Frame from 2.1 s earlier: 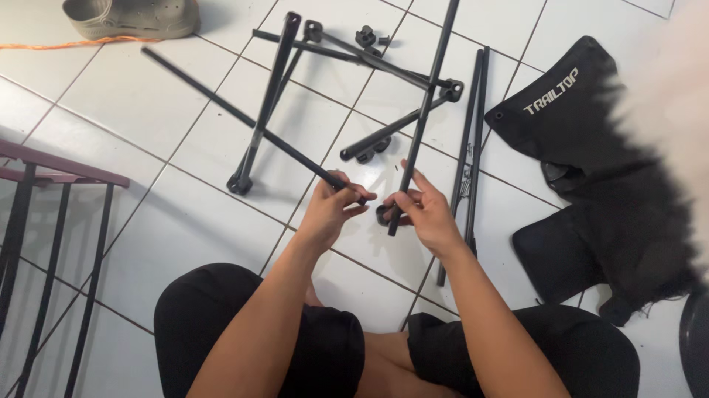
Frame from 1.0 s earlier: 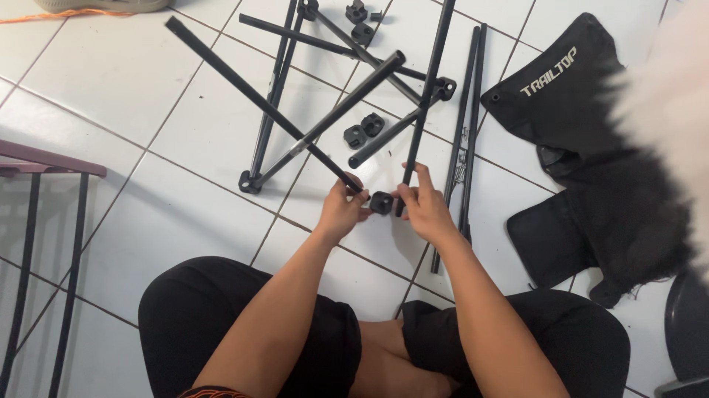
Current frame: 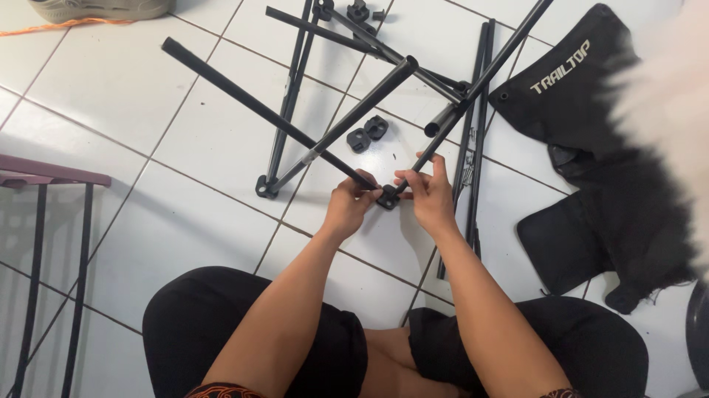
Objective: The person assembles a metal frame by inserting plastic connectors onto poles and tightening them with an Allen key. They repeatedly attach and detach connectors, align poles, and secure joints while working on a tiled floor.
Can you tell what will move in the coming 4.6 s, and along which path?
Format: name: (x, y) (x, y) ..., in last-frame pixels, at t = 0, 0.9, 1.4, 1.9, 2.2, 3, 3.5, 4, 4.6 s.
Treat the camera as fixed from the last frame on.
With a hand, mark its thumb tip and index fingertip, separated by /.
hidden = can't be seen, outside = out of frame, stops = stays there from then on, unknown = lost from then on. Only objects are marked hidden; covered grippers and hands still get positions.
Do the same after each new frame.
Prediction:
black folding metal chair frame: (331, 160) (328, 153) (306, 167) (300, 162) (305, 159) (287, 140) (267, 146) (268, 151) (273, 141)
left hand: (377, 193)/(373, 187) (378, 197)/(375, 189) (386, 211)/(385, 207) (388, 222)/(387, 220) (386, 213)/(394, 218) (387, 191)/(401, 192) (367, 185)/(383, 184) (371, 190)/(389, 187) (381, 193)/(403, 191)
right hand: (407, 169)/(418, 155) (399, 183)/(415, 144) (412, 192)/(415, 156) (420, 205)/(413, 178) (430, 205)/(420, 180) (443, 224)/(442, 173) (456, 236)/(458, 181) (450, 217)/(455, 170) (446, 213)/(448, 164)

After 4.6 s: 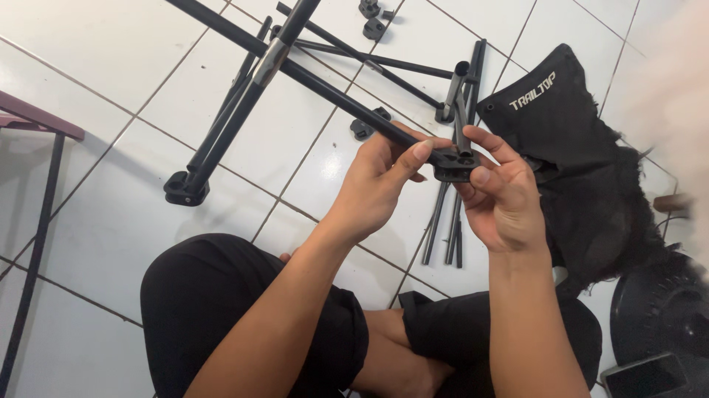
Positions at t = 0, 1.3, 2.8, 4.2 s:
black folding metal chair frame: (317, 85) (326, 92) (332, 96) (334, 100)
small silver screw: hidden (463, 182) (451, 180) (449, 182)
right hand: (476, 168)/(470, 131) (460, 189)/(462, 179) (450, 197)/(458, 185) (438, 184)/(455, 182)

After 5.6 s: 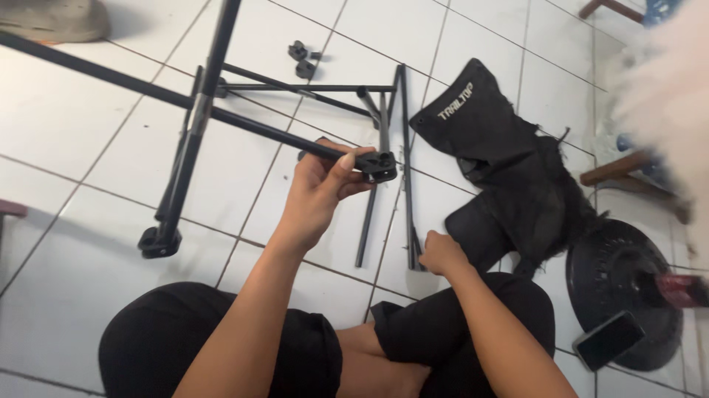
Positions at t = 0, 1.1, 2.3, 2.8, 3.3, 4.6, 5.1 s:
black folding metal chair frame: (257, 128) (272, 122) (295, 148) (297, 154) (295, 158) (298, 163) (299, 165)
slim black screwdriver: (418, 243) (413, 232) (387, 240) (388, 236) (387, 239) (386, 233) (384, 233)
left hand: (349, 154)/(359, 157) (367, 151)/(384, 147) (377, 174)/(382, 171) (374, 177)/(377, 176) stops
right hand: (424, 256)/(430, 248) (410, 250)/(420, 250) (398, 252)/(380, 254) (401, 239)/(387, 247) (390, 232)/(384, 241) (392, 219)/(381, 230) (393, 219)/(378, 230)

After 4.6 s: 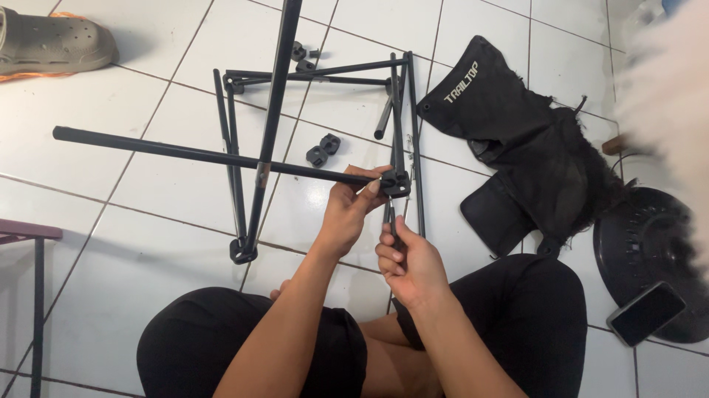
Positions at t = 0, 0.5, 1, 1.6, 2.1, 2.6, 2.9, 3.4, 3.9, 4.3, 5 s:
black folding metal chair frame: (299, 170) (300, 172) (299, 172) (299, 172) (300, 172) (298, 172) (297, 173) (298, 173) (295, 178) (294, 187) (289, 217)
left hand: (376, 182)/(378, 179) (376, 182)/(378, 178) (375, 181)/(377, 179) (375, 182)/(377, 179) (375, 182)/(375, 179) (373, 181)/(375, 179) (372, 182)/(374, 179) (373, 182)/(374, 178) (372, 183)/(371, 180) (374, 187)/(371, 183) (370, 201)/(369, 190)
right hand: (400, 218)/(388, 230) (401, 218)/(387, 230) (400, 215)/(385, 230) (394, 213)/(387, 227) (397, 212)/(386, 225) (399, 211)/(384, 224) (395, 212)/(385, 225) (397, 212)/(386, 226) (396, 212)/(385, 220) (397, 214)/(384, 222) (393, 231)/(377, 230)

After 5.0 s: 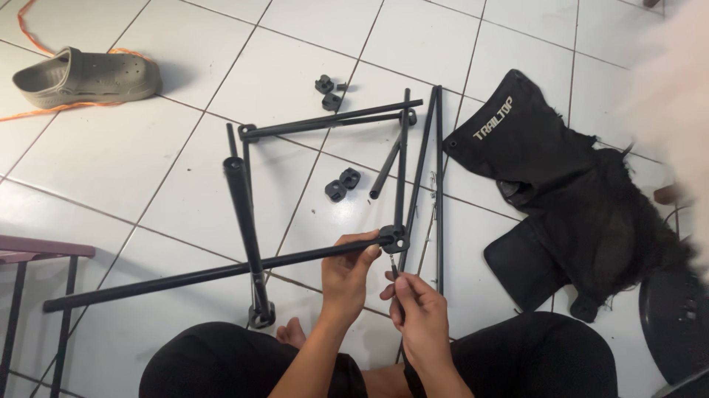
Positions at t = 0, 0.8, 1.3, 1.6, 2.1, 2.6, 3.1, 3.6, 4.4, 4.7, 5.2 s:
black folding metal chair frame: (296, 258) (286, 284) (286, 211) (291, 188) (280, 193) (275, 194) (273, 197) (275, 207) (277, 217) (278, 215) (298, 228)
slim black screwdriver: (395, 282) (399, 288) (401, 254) (402, 230) (397, 233) (389, 239) (388, 241) (393, 246) (384, 233) (403, 234) (420, 208)
left hand: (378, 247)/(377, 235) (372, 262)/(372, 254) (365, 207)/(365, 201) (367, 198)/(367, 190) (359, 198)/(361, 192) (350, 197)/(354, 191) (348, 196)/(353, 190) (351, 200)/(357, 190) (350, 202)/(350, 195) (353, 204)/(351, 196) (374, 213)/(371, 206)
right hand: (400, 278)/(384, 275) (395, 293)/(396, 288) (400, 237)/(385, 244) (394, 234)/(402, 227) (400, 222)/(389, 230) (385, 222)/(381, 232) (380, 223)/(374, 230) (385, 222)/(375, 235) (372, 231)/(377, 239) (395, 222)/(386, 228) (395, 198)/(385, 205)

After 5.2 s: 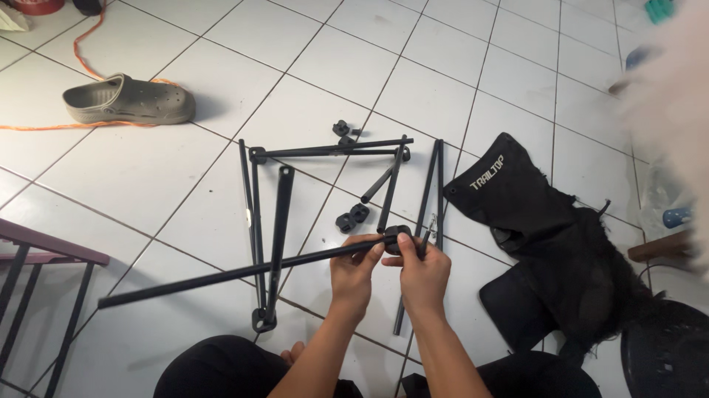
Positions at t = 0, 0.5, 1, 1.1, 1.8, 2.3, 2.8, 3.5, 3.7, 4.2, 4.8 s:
black folding metal chair frame: (310, 258) (321, 269) (309, 269) (306, 268) (304, 265) (304, 255) (312, 252) (295, 263) (296, 267) (298, 268) (299, 276)
slim black screwdriver: (424, 245) (446, 243) (440, 247) (444, 251) (424, 258) (424, 263) (422, 243) (415, 252) (421, 265) (418, 259) (418, 259)
left hand: (382, 248)/(379, 241) (397, 244)/(382, 241) (388, 241)/(386, 216) (382, 237)/(382, 205) (375, 231)/(381, 203) (374, 232)/(382, 201) (372, 221)/(374, 192) (376, 212)/(386, 200) (377, 215)/(383, 201) (378, 229)/(382, 190) (384, 235)/(388, 196)
right hand: (402, 235)/(392, 241) (420, 236)/(414, 237) (432, 214)/(416, 232) (436, 227)/(419, 230) (418, 262)/(407, 251) (428, 248)/(401, 259) (410, 236)/(407, 250) (409, 257)/(411, 261) (420, 248)/(408, 267) (413, 250)/(411, 265) (416, 237)/(404, 243)

